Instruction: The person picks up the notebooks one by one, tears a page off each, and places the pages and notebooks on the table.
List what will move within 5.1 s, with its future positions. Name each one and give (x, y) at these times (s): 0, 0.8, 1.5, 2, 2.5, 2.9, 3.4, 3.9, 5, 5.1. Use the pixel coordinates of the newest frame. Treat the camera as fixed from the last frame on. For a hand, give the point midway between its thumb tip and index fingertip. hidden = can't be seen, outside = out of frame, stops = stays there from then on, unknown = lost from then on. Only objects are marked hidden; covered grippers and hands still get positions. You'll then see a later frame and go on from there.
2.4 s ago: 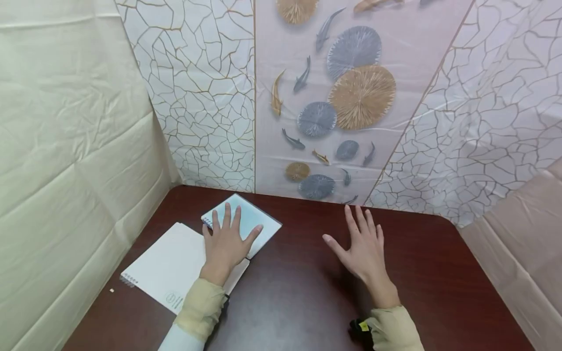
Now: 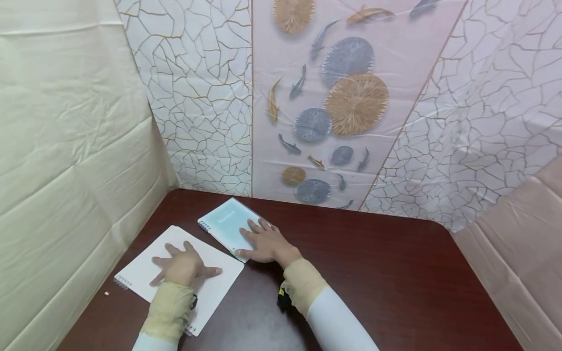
pale pink spiral notebook: (179, 275) (182, 272) (213, 259) (234, 252) (247, 249) (259, 247) (265, 246) (271, 244) stops
light blue spiral notebook: (235, 228) (240, 228) (270, 232) (293, 239) (322, 244) (341, 245) (350, 246) stops
left hand: (210, 254) (212, 253) (240, 248) (258, 248) (271, 248) (284, 247) unknown
right hand: (245, 237) (246, 237) (267, 243) (284, 248) (313, 250) (330, 251) (340, 252) (341, 251) (342, 247) (342, 244)

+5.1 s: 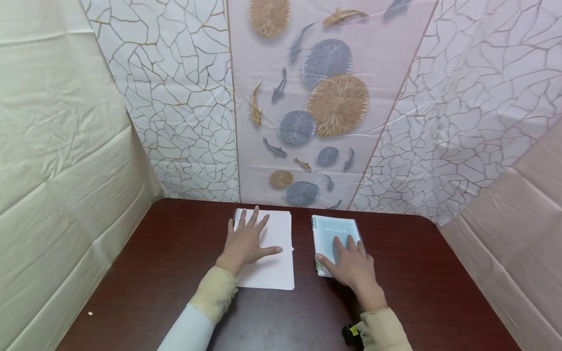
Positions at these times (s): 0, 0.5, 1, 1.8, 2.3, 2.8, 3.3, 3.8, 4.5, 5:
right hand: (332, 244) (327, 226) (316, 223) (310, 221) (297, 226) (296, 229) (302, 229) (308, 229) (292, 245) (293, 250)

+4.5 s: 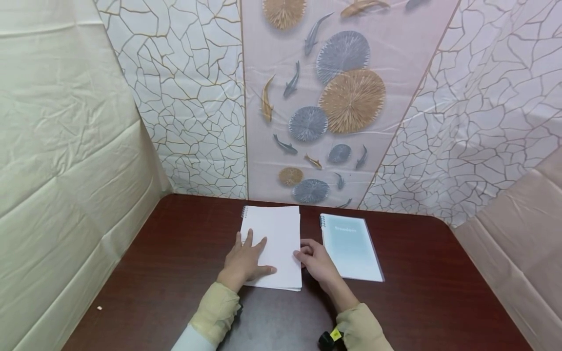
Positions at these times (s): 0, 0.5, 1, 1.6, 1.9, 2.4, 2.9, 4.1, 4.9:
right hand: (301, 244) (302, 250) (302, 248) (302, 246) (302, 240) (303, 231) (297, 229) (288, 246) unknown

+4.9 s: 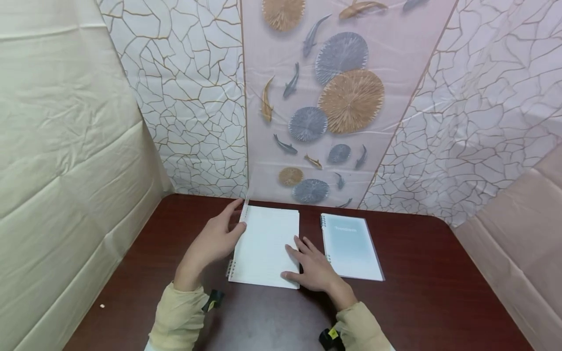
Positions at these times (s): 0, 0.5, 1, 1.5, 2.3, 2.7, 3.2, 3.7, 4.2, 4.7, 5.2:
pale pink spiral notebook: (264, 246) (259, 244) (251, 244) (243, 242) (237, 244) stops
left hand: (250, 209) (216, 212) (198, 219) (189, 226) (190, 242) (194, 244) (196, 247) (196, 248) (197, 226) (223, 213) (239, 220)

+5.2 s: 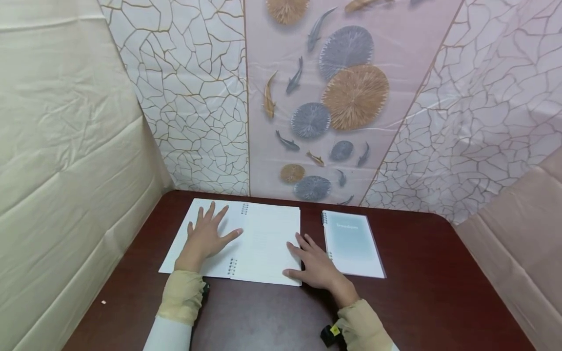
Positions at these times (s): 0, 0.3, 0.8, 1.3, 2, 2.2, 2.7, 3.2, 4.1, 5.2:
left hand: (240, 217) (237, 223) (236, 230) stops

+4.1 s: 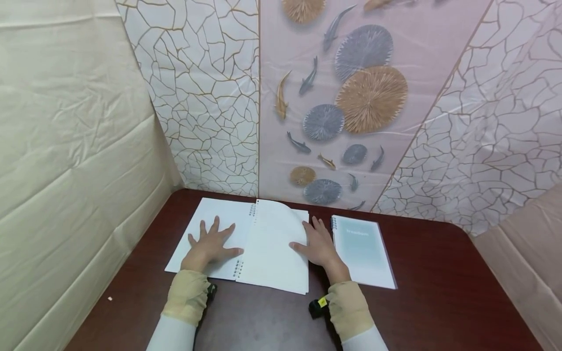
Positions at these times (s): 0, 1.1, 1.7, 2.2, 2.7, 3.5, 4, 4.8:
right hand: (303, 230) (290, 219) (287, 219) (282, 224) (282, 224) (279, 227) (285, 223) (289, 226)

